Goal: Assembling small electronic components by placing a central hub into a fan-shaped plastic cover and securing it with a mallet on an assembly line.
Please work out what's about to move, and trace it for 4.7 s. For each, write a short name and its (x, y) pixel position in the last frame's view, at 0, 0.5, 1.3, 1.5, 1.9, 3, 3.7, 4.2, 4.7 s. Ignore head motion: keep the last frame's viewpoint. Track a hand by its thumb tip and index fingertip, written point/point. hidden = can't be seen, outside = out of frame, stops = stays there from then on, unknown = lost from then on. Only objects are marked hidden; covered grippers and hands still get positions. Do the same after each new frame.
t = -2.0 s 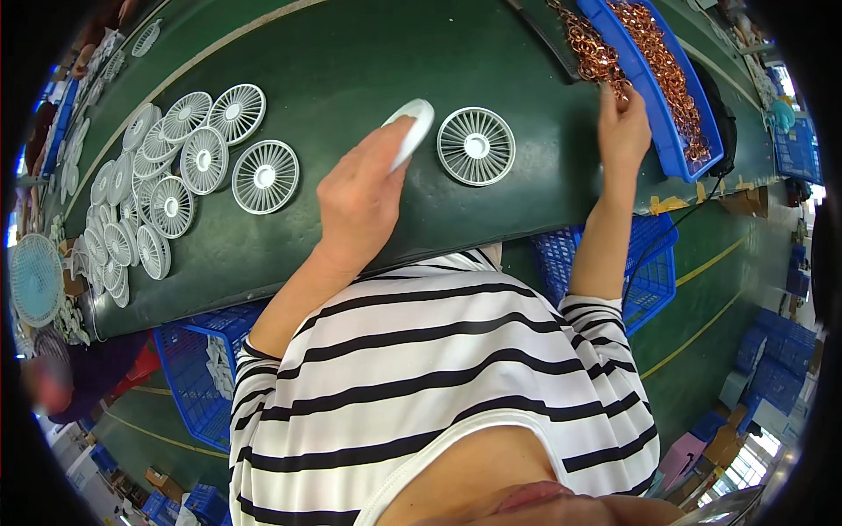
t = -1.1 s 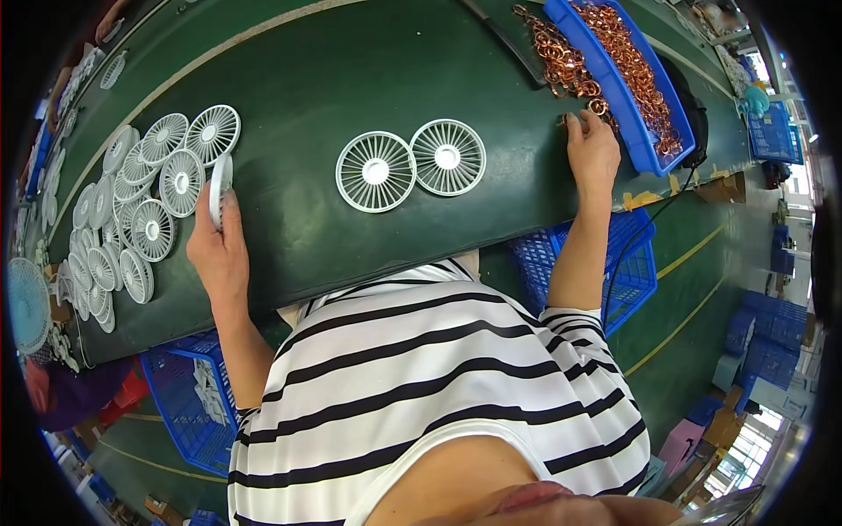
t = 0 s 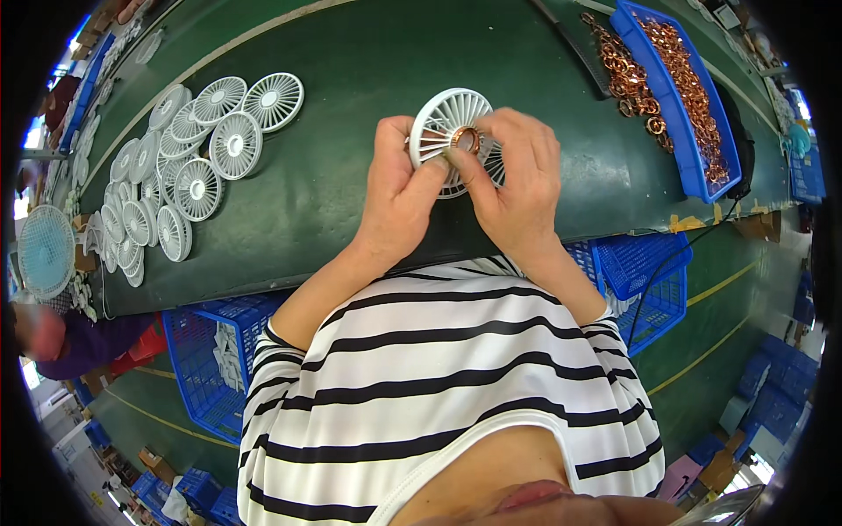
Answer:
white round fan cover: (454, 138) (431, 160) (382, 149) stops
white round fan cover: (236, 145) (236, 145) (222, 146) (230, 138) (438, 142) (447, 156) (450, 182) (449, 202) (454, 192)
small copper ring: (464, 141) (439, 167) hidden hidden hidden hidden hidden hidden hidden
small copper ring: hidden hidden (601, 108) (587, 105) (455, 139) (442, 161) hidden hidden (453, 204)
left hand: (441, 157)/(429, 130) (431, 170)/(415, 126) (232, 160)/(215, 142) (234, 156)/(230, 140) (406, 136)/(413, 111) (430, 170)/(422, 118) (433, 176)/(436, 145) (439, 211)/(435, 162) (446, 213)/(436, 165)
right hand: (461, 152)/(470, 138) (551, 125)/(549, 99) (604, 114)/(610, 114) (582, 120)/(587, 111) (464, 157)/(468, 148) (445, 181)/(439, 144) (449, 197)/(448, 166) (455, 218)/(439, 196) (456, 200)/(448, 156)

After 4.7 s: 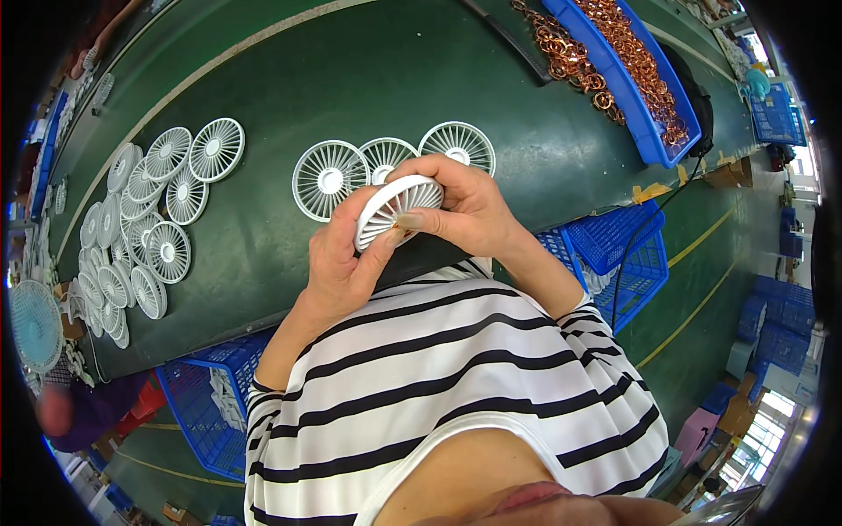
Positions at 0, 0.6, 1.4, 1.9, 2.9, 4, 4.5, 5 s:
white round fan cover: (399, 213) (284, 190) (278, 195) stops
white round fan cover: (216, 149) (216, 149) (216, 166) (362, 158) (395, 230) (234, 227) stops
white round fan cover: (167, 153) (167, 153) (167, 153) (167, 153) (167, 153) (167, 153) (195, 132) (351, 166)
small copper ring: hidden hidden (542, 92) (379, 156) (392, 232) hidden hidden hidden
small copper ring: hidden hidden hidden hidden hidden hidden (470, 117) (364, 160)
left hand: (396, 234)/(378, 187) (301, 208)/(281, 175) (220, 158)/(204, 166) (315, 145)/(339, 133) (393, 232)/(378, 172) (170, 153)/(137, 156) (199, 145)/(181, 132) (325, 166)/(327, 142)
right hand: (404, 219)/(389, 177) (589, 86)/(597, 94) (535, 102)/(541, 94) (381, 178)/(388, 170) (414, 248)/(389, 219) (538, 86)/(541, 82) (466, 137)/(473, 129) (370, 180)/(373, 172)

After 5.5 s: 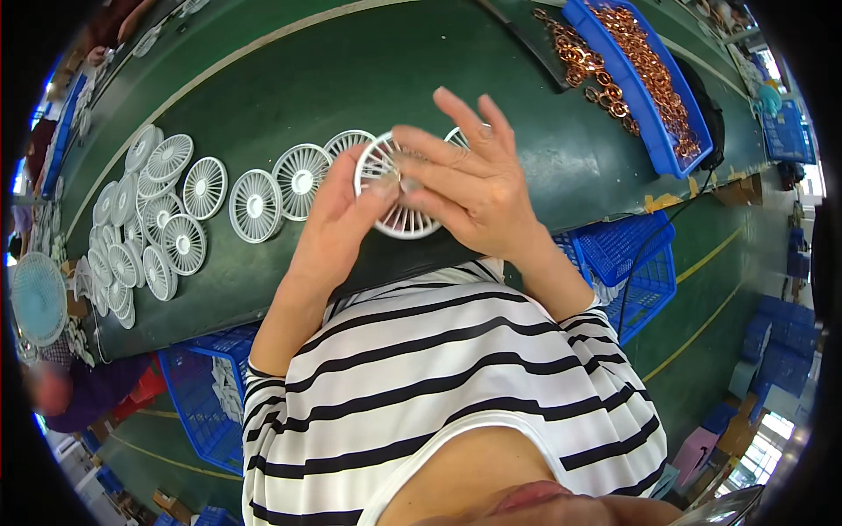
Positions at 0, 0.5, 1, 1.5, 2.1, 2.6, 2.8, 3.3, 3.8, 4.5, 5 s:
white round fan cover: (401, 184) (468, 214) (527, 143) stops
white round fan cover: (204, 187) (204, 187) (204, 187) (204, 187) (199, 160) (363, 147) (366, 148) (345, 155) (242, 145) stops
white round fan cover: (183, 243) (183, 243) (183, 243) (183, 243) (183, 243) (183, 243) (183, 243) (183, 243) (183, 243) (202, 180) (385, 147)
small copper ring: (401, 181) (476, 220) hidden hidden hidden hidden hidden hidden hidden hidden hidden
small copper ring: hidden hidden hidden hidden (519, 103) (375, 145) (380, 147) (359, 157) hidden hidden hidden
small copper ring: hidden hidden hidden hidden hidden hidden hidden hidden hidden (518, 101) (400, 146)
left hand: (384, 172)/(390, 146) (469, 232)/(467, 174) (529, 185)/(543, 163) (231, 195)/(208, 153) (183, 164)/(183, 171) (351, 162)/(345, 146) (357, 169)/(346, 147) (350, 163)/(323, 128) (250, 167)/(220, 157) (209, 207)/(193, 202) (368, 159)/(361, 130)
right hand: (413, 197)/(405, 166) (492, 218)/(475, 174) (578, 98)/(587, 106) (580, 100)/(591, 108) (513, 121)/(520, 114) (372, 162)/(383, 156) (376, 157)/(384, 140) (480, 131)/(474, 88) (598, 95)/(601, 103) (507, 120)/(514, 110) (408, 163)/(411, 157)

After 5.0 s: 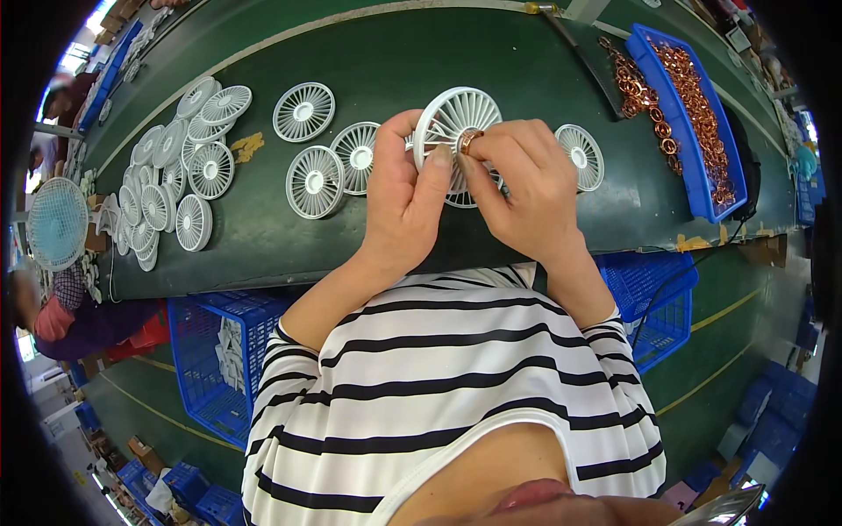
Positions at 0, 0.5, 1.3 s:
white round fan cover: (459, 138) (472, 195) (434, 80)
left hand: (439, 146)/(435, 119) (462, 188)/(463, 151) (441, 108)/(444, 73)
right hand: (475, 158)/(481, 152) (477, 212)/(475, 178) (659, 144)/(665, 150)

